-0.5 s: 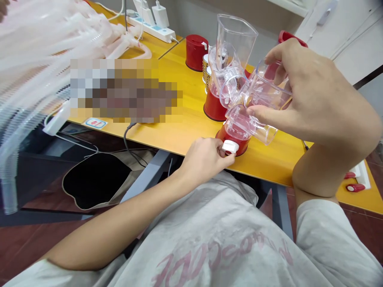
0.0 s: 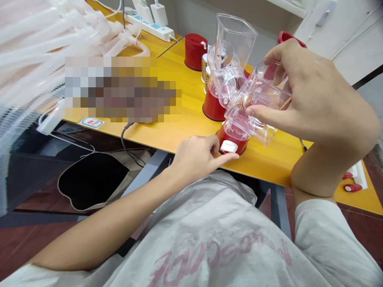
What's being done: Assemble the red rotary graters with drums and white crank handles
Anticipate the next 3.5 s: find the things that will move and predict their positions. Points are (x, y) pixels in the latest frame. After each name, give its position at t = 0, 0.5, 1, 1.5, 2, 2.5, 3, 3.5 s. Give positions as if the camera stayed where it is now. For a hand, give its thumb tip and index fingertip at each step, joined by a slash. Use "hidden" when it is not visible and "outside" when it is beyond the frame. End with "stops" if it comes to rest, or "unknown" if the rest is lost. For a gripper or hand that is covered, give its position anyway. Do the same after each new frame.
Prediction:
left hand: (235, 151)/(215, 154) (244, 148)/(234, 118) (243, 161)/(229, 114) (243, 159)/(231, 115) (240, 158)/(229, 114) (239, 159)/(213, 159) (233, 154)/(214, 154) (235, 143)/(223, 166)
right hand: (253, 111)/(263, 79) (254, 111)/(263, 79) (256, 111)/(261, 74) (255, 106)/(255, 77) (251, 104)/(255, 75) (253, 104)/(257, 77) (253, 99)/(259, 90) (252, 95)/(255, 87)

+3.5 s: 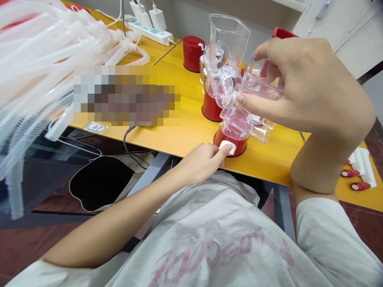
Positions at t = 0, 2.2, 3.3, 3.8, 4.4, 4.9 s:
clear rotary grater with red base and white knob: (245, 113) (307, 108) (257, 108) (252, 113) stops
left hand: (234, 143)/(223, 166) (266, 145)/(262, 108) (233, 141)/(217, 153) (235, 140)/(229, 158) (242, 148)/(234, 157) (240, 149)/(225, 160)
right hand: (248, 94)/(251, 85) (348, 32)/(329, 57) (260, 93)/(263, 74) (261, 95)/(264, 80) (257, 95)/(257, 78) (251, 100)/(260, 76)

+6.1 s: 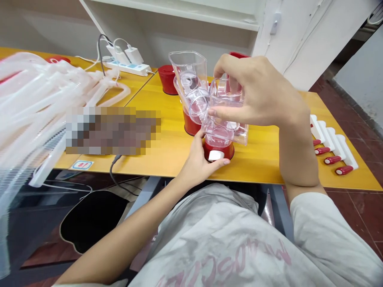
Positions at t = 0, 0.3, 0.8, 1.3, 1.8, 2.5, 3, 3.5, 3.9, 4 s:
clear rotary grater with red base and white knob: (223, 124) (223, 125) (224, 124) (223, 124) (223, 126) (242, 121) (297, 102) (315, 89) (301, 88) (297, 88)
left hand: (231, 160)/(210, 130) (229, 158)/(214, 130) (224, 156)/(214, 131) (224, 156)/(214, 129) (219, 160)/(205, 170) (215, 149)/(205, 162) (199, 140)/(194, 137) (204, 136)/(178, 105) (207, 126)/(189, 103) (206, 126)/(190, 106)
right hand: (214, 110)/(216, 91) (211, 108)/(215, 90) (212, 109)/(215, 89) (211, 107)/(214, 87) (211, 107)/(223, 99) (241, 98)/(241, 91) (301, 74)/(307, 53) (337, 53)/(352, 34) unknown

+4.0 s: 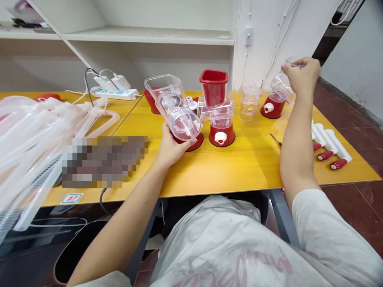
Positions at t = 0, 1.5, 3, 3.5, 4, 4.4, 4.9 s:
clear rotary grater with red base and white knob: (280, 90) (294, 79) stops
clear rotary grater with red base: (178, 116) (221, 115) (224, 117) stops
rotary grater with red pusher: (218, 109) (263, 113) (260, 118) stops
red grater suction base: (151, 101) (151, 101) (151, 101) (157, 126) (165, 161) (198, 163) (193, 170)
clear plastic grater housing: (250, 100) (250, 100) (255, 69) (263, 68) (288, 66) (217, 105) (51, 50)
left hand: (196, 139)/(178, 122) (228, 143)/(219, 118) unknown
right hand: (282, 64)/(288, 65) (266, 123)/(261, 99) (260, 73)/(258, 58) unknown

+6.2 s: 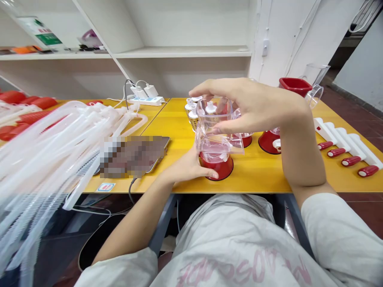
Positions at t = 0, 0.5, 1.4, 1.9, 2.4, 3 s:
clear plastic grater housing: (217, 132) (210, 138) (217, 137) (213, 135) (219, 140) (215, 148)
left hand: (222, 175)/(218, 137) (217, 178)/(225, 148) (217, 174)/(223, 144) (211, 174)/(222, 146) (212, 167)/(220, 149) (208, 163)/(220, 146)
right hand: (203, 134)/(206, 93) (213, 113)/(207, 100) (197, 129)/(197, 109) (198, 124)/(201, 101) (204, 144)/(206, 118) (208, 138)/(188, 131)

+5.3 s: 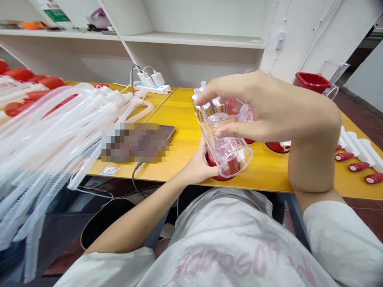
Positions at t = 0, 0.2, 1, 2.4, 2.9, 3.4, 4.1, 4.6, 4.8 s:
clear plastic grater housing: (225, 137) (222, 137) (223, 136) (236, 108) (236, 98) (223, 91) (202, 97) (207, 107) (213, 108)
right hand: (215, 132)/(194, 117) (212, 129)/(199, 113) (200, 136)/(204, 111) (249, 90)/(228, 43) (256, 35)/(227, 18) (234, 54)/(216, 43) (207, 63)/(198, 50) (212, 105)/(197, 54) (225, 113)/(194, 58)

